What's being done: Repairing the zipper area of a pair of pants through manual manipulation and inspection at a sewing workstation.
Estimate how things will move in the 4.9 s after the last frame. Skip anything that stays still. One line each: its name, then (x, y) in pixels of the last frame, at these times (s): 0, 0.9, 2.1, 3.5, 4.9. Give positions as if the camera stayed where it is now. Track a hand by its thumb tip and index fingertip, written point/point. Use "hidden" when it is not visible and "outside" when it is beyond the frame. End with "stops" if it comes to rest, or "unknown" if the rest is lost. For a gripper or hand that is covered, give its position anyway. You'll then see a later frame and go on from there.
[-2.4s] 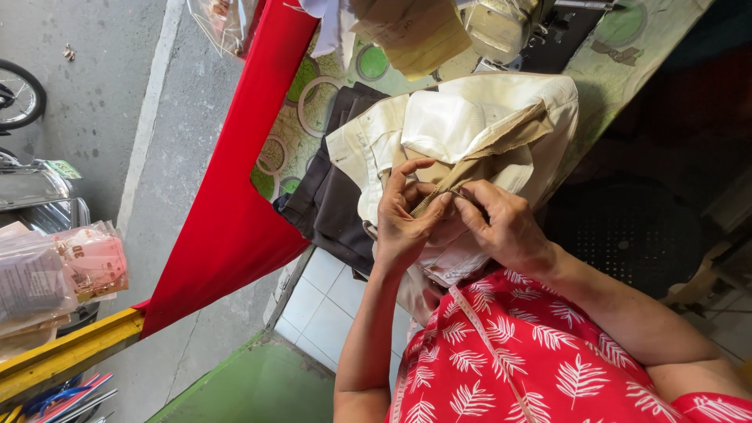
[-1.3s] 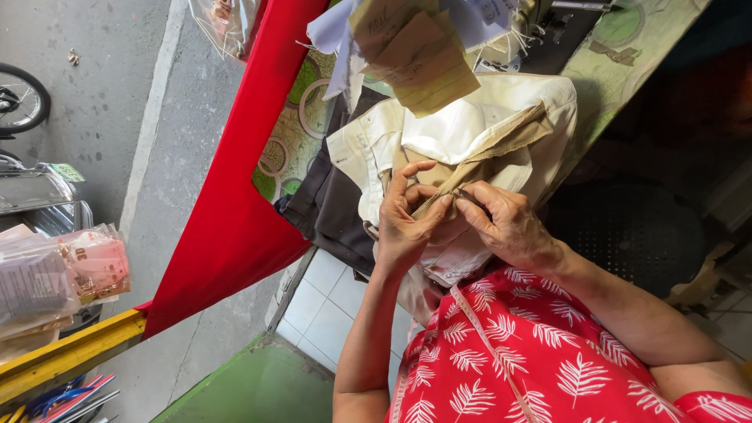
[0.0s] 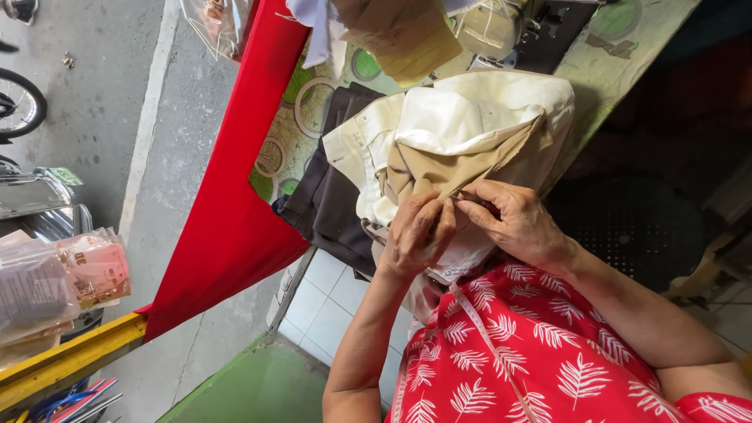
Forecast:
left hand: (450, 211)/(453, 206) (450, 216)/(451, 211) (451, 216)/(457, 210) (445, 193)/(433, 178) (446, 197)/(434, 186)

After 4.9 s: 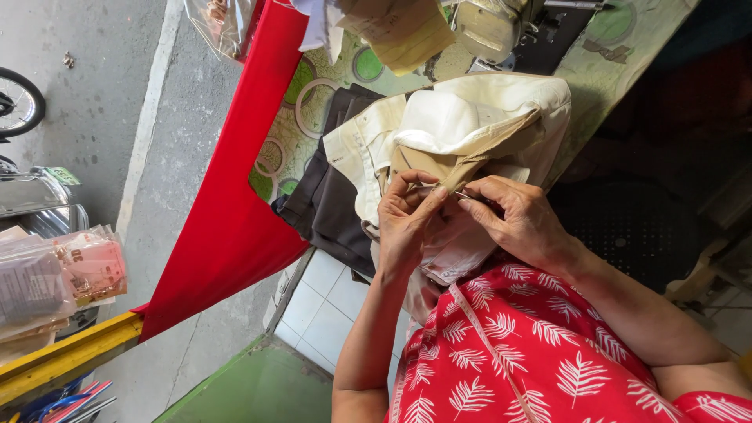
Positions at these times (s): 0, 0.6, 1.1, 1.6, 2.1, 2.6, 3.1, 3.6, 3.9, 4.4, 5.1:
khaki pants with cream lining: (452, 159) (449, 156) (449, 157) (451, 157) (453, 158) (452, 157) (450, 157) (450, 161) (449, 161) (441, 166) (439, 168)
small metal thread snips: (475, 200) (475, 200) (475, 201) (479, 188) (477, 201) (466, 197) (477, 196) (515, 168) (517, 157) (511, 167) (470, 214)
left hand: (446, 191)/(434, 181) (445, 196)/(433, 187) (445, 196)/(435, 187) (451, 198)/(437, 184) (447, 196)/(433, 184) (450, 194)/(436, 182) (451, 198)/(434, 185) (454, 207)/(439, 185) (441, 205)/(431, 183) (439, 208)/(444, 205) (446, 225)/(450, 221)
right hand: (460, 198)/(460, 198) (477, 187)/(480, 196) (461, 203)/(458, 199) (467, 198)/(471, 212) (464, 203)/(463, 200) (464, 203)/(460, 197) (461, 200)/(467, 196) (496, 167)/(494, 161) (504, 158)/(498, 154) (493, 168)/(493, 157) (459, 216)/(453, 218)

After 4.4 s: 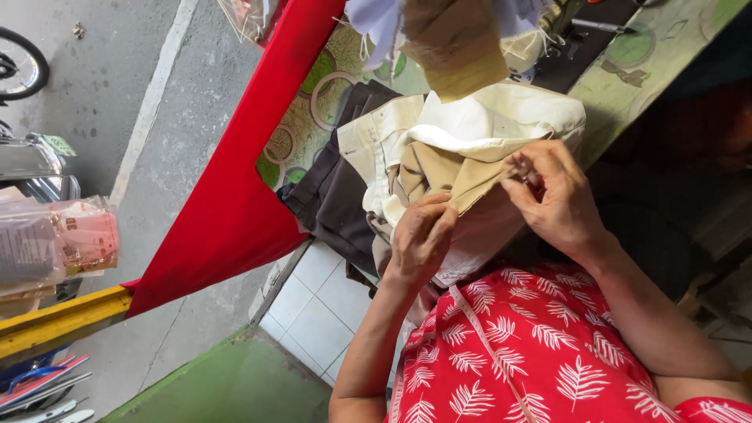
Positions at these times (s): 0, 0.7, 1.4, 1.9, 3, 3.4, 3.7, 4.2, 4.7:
small metal thread snips: (526, 176) (482, 218) (486, 218) (487, 221) (518, 198) (513, 212) (486, 219) (483, 222) (479, 218)
left hand: (453, 209)/(459, 206) (460, 225)/(464, 222) (463, 231)/(465, 229) (464, 236)/(468, 229) (468, 233)/(468, 232) (467, 218)/(460, 207) (455, 211)/(445, 204) stops
right hand: (508, 176)/(509, 165) (471, 219)/(464, 221) (475, 224)/(469, 218) (473, 227)/(469, 215) (493, 198)/(501, 195) (495, 218)/(494, 205) (478, 224)/(479, 218) (471, 225)/(473, 221) (469, 220)/(469, 218)

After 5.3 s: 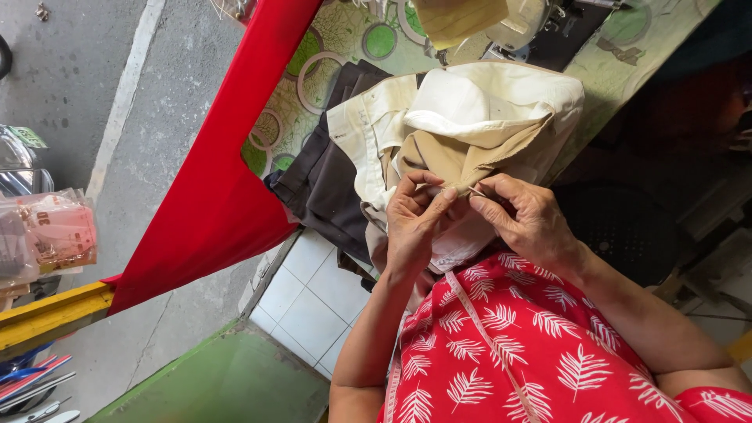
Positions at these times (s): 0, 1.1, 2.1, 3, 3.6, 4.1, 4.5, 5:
khaki pants with cream lining: (454, 153) (453, 154) (454, 151) (455, 150) (455, 152) (453, 157) (451, 167) (437, 169)
small metal thread snips: (482, 194) (473, 198) (472, 192) (475, 197) (490, 200) (558, 162) (621, 126) (543, 101)
left hand: (451, 189)/(440, 182) (450, 190)/(440, 184) (453, 188)/(442, 180) (453, 188)/(440, 181) (461, 191)/(445, 179) (455, 193)/(443, 184) (463, 217)/(457, 204) (444, 215)/(441, 211)
right hand: (472, 192)/(471, 195) (466, 202)/(466, 200) (471, 200)/(472, 203) (470, 199)/(470, 198) (471, 195)/(473, 192) (541, 145)/(550, 147) (589, 125)/(602, 123) (557, 107)/(541, 94)

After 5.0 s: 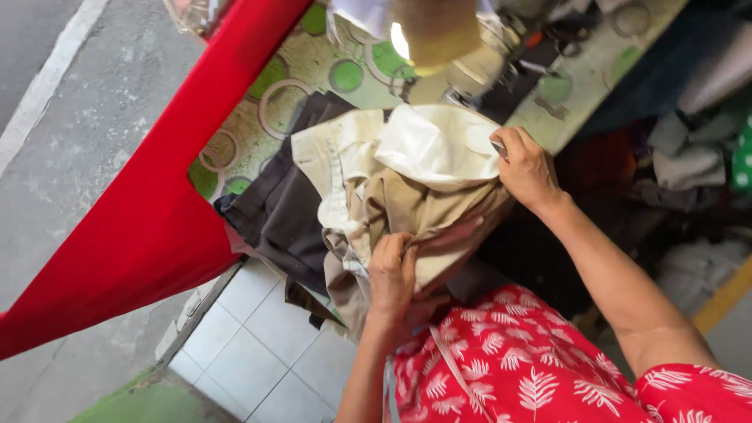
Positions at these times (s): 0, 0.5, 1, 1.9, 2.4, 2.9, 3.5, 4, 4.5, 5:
khaki pants with cream lining: (405, 202) (411, 200) (413, 205) (482, 214) (480, 237) (454, 235) (463, 249) (464, 251) (462, 253) (464, 259)
small metal thread snips: (499, 147) (506, 125) (509, 135) (523, 204) (533, 253) (483, 218) (499, 223) (500, 232) (500, 234) (519, 223)
left hand: (412, 246)/(410, 242) (406, 254)/(403, 251) (418, 258)/(422, 249) (489, 275)/(495, 264) (486, 265)/(485, 267) (482, 242)/(470, 240) (497, 241)/(482, 234) (499, 244)/(486, 236) (497, 248)/(487, 239) (503, 250)/(490, 243)
right hand: (510, 153)/(498, 141) (508, 137)/(499, 120) (510, 151)/(502, 133) (523, 221)/(507, 203) (531, 245)/(522, 249) (485, 223)/(468, 223) (505, 225)/(495, 224) (509, 229)/(497, 230) (506, 229)/(497, 232) (509, 238)/(505, 236)

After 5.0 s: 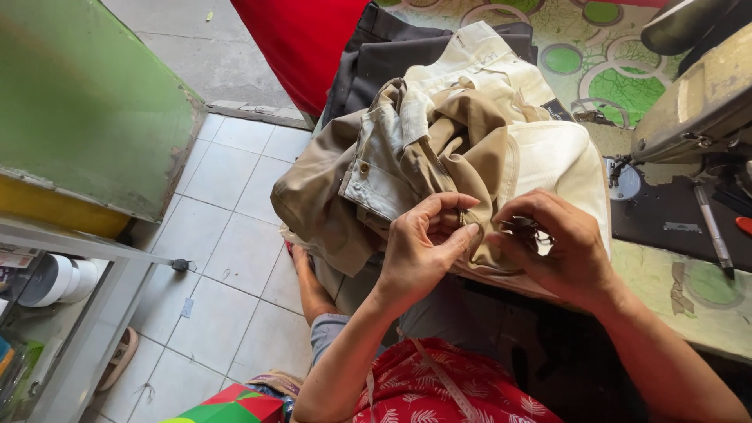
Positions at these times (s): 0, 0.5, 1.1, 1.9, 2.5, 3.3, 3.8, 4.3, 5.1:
khaki pants with cream lining: (447, 160) (442, 164) (437, 166) (436, 167) (438, 167) (435, 167) (442, 170) (449, 187) (466, 189)
small metal thread snips: (525, 230) (509, 233) (537, 216) (510, 239) (502, 243) (539, 229) (530, 280) (577, 195) (513, 271)
left hand: (476, 228)/(478, 205) (471, 235)/(476, 210) (492, 234)/(495, 222) (476, 234)/(476, 224) (472, 235)/(476, 228) (462, 239)/(464, 229) (444, 223)/(450, 213) (498, 263)/(497, 243) (497, 259)/(491, 236)
right hand: (496, 233)/(497, 222) (481, 235)/(484, 233) (506, 223)/(502, 221) (492, 250)/(487, 245) (488, 252)/(488, 258) (504, 231)/(516, 232) (516, 276)/(512, 257) (569, 197)/(563, 191) (509, 274)/(508, 261)

